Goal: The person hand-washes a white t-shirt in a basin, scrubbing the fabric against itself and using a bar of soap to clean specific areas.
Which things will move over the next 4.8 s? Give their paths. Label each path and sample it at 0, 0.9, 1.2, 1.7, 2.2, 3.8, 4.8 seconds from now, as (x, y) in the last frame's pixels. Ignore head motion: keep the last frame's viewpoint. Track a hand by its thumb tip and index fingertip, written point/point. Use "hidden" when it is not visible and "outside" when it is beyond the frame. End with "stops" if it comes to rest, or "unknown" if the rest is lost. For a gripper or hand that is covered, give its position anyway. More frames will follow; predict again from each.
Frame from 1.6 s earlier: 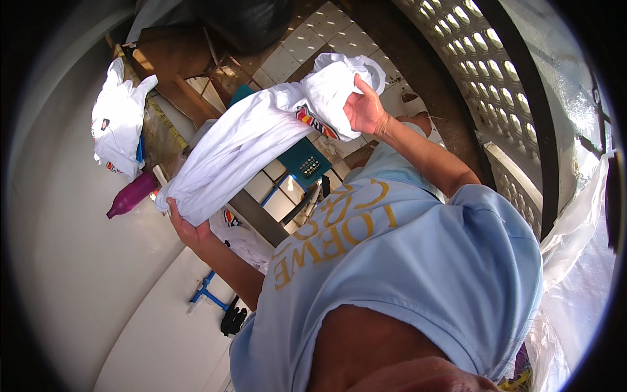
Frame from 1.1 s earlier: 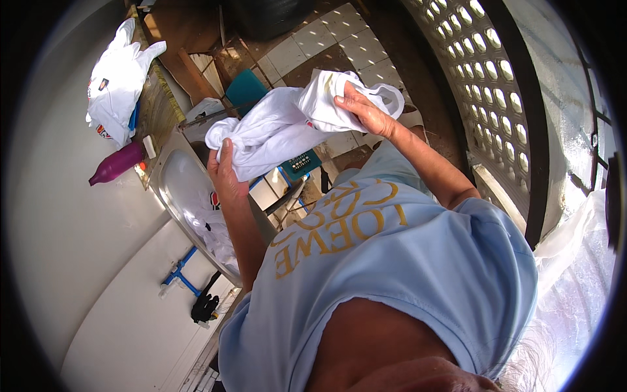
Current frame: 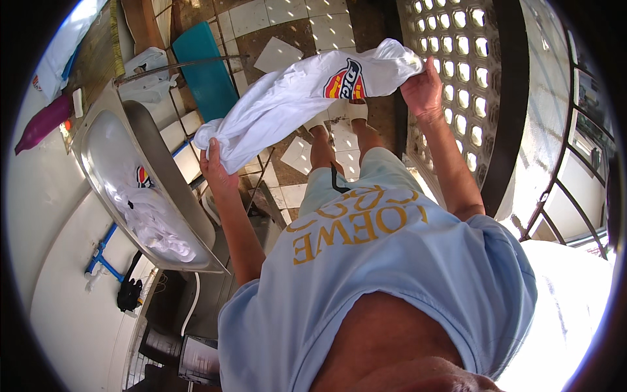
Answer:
white t-shirt with colorful logo: (299, 98) (277, 116) (277, 119) (291, 97) (271, 104) (219, 109) (214, 76)
left hand: (215, 139)/(213, 130) (203, 172)/(199, 159) (221, 130)/(221, 115) (257, 99)/(264, 77) (232, 89)/(245, 70) (182, 111)/(187, 91) (171, 96)/(175, 77)
right hand: (432, 56)/(403, 50) (431, 41)/(330, 27) (412, 57)/(287, 39) (324, 99)/(274, 38) (327, 126)/(265, 36) (272, 98)/(233, 63) (246, 14)/(219, 16)

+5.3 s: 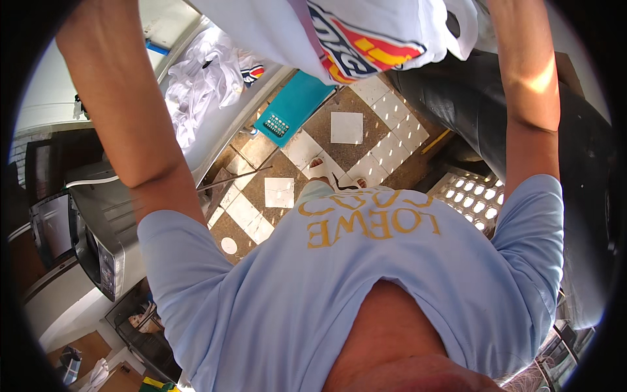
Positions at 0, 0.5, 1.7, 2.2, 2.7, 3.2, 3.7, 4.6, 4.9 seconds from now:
white t-shirt with colorful logo: (338, 34) (212, 13) (257, 52) (238, 44) (243, 49) (254, 32) (256, 33) (257, 40) (258, 44)
white bar of soap: outside outside outside outside outside outside outside (257, 18) (227, 14)

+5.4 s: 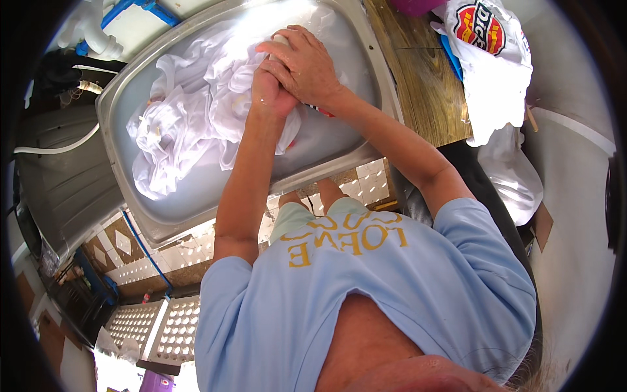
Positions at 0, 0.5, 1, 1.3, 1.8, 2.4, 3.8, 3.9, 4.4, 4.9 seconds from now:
white t-shirt with colorful logo: (294, 110) (309, 95) (267, 95) (263, 94) (259, 112) (253, 108) (253, 108) (254, 108) (246, 96) (242, 104)
white bar of soap: (280, 42) (297, 29) (299, 42) (322, 38) (272, 51) (292, 38) (259, 52) (268, 56) (287, 24) (283, 31)
left hand: (276, 48)/(294, 37) (285, 49)/(303, 43) (307, 54)/(317, 51) (319, 80)/(316, 68) (218, 103)/(216, 101) (210, 105)/(220, 88) (213, 90)/(225, 76) (207, 85)/(217, 71) (194, 84)/(200, 79) (186, 82)/(197, 81)
right hand: (266, 64)/(265, 44) (290, 34)/(288, 25) (286, 50)/(286, 37) (316, 35)/(307, 23) (263, 64)/(259, 54) (279, 21)/(271, 23) (235, 62)/(224, 63) (247, 67)/(237, 71) (260, 35)/(252, 40) (255, 43)/(252, 47)

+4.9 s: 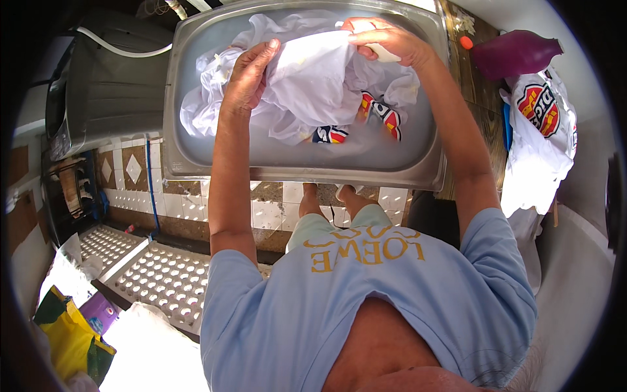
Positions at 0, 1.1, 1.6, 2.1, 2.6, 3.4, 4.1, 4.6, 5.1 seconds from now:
white t-shirt with colorful logo: (313, 86) (333, 86) (321, 69) (331, 104) (332, 103) (324, 76) (340, 83) (345, 66) (332, 73)
white bar of soap: (374, 41) (463, 79) (474, 97) stops
left hand: (274, 44)/(283, 48) (306, 56)/(311, 54) (293, 25)/(293, 28) (366, 42)/(359, 41) (360, 30)/(356, 29) (349, 12)/(345, 18) (457, 6)/(457, 0) outside/(379, 17) (340, 43)/(333, 32)
right hand: (349, 39)/(344, 42) (450, 70)/(455, 56) (362, 24)/(349, 18) (362, 32)/(347, 31) (363, 33)/(352, 32) (376, 27)/(362, 30) (379, 30)/(365, 35) (394, 25)/(378, 32) (403, 18)/(378, 26)

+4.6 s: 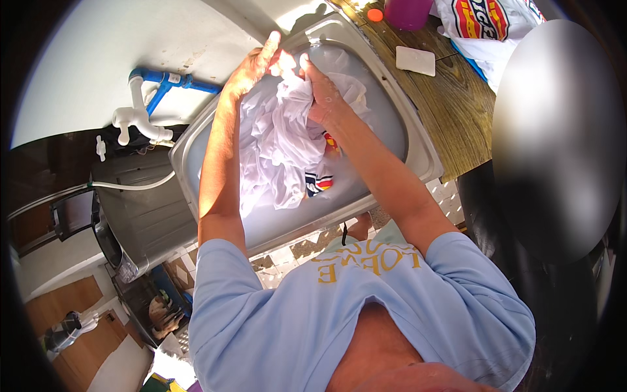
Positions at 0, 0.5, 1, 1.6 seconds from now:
white t-shirt with colorful logo: (296, 122) (286, 139) (279, 133) (309, 152)
left hand: (279, 36)/(291, 60) (272, 113)/(261, 110) (232, 114)/(233, 107) (278, 94)/(299, 98)
right hand: (306, 58)/(299, 75) (300, 51)/(291, 74) (302, 59)/(295, 65) (289, 84)/(287, 90)

